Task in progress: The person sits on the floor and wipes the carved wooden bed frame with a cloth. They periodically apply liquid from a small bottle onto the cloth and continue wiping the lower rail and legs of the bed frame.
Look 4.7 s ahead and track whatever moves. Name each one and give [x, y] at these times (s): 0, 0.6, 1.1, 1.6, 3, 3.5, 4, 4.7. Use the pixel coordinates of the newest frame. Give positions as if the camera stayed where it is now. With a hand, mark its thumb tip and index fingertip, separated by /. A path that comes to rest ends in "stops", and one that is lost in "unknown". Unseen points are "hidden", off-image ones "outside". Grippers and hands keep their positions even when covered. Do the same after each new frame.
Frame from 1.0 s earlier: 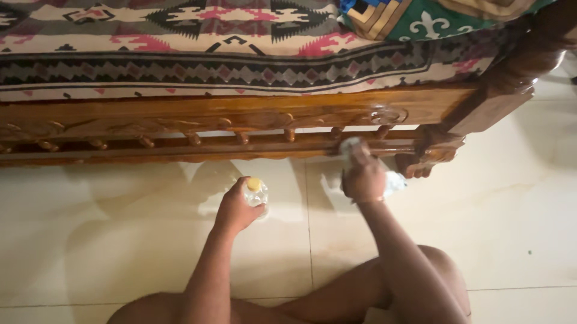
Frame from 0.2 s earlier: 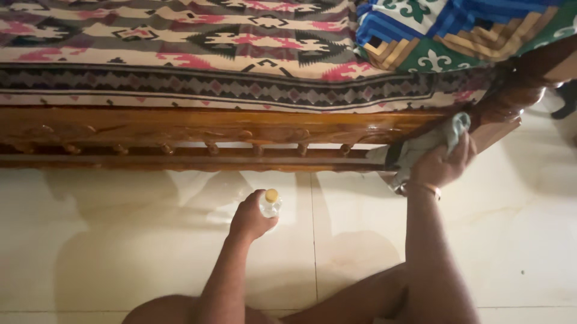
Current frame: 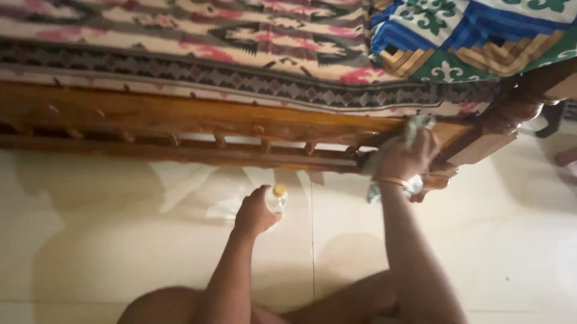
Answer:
pale blue-grey cloth: [397, 162] [252, 143] [342, 161] [348, 156] [317, 160] [324, 160] [323, 159] [327, 162]
right hand: [410, 136]/[418, 126] [240, 140]/[225, 120] [360, 143]/[354, 126] [357, 142]/[347, 127] [326, 126]/[326, 116] [316, 117]/[319, 105] [317, 114]/[320, 99] [319, 110]/[325, 107]

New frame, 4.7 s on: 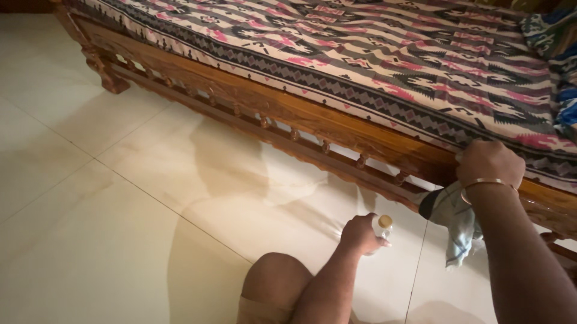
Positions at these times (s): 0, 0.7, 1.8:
small clear bottle with yellow cap: [381, 229] [382, 229] [373, 214]
pale blue-grey cloth: [455, 214] [452, 212] [446, 194]
left hand: [390, 247]/[374, 216] [388, 247]/[372, 212] [379, 233]/[368, 203]
right hand: [466, 160]/[473, 160] [465, 164]/[473, 158] [461, 154]/[454, 143]

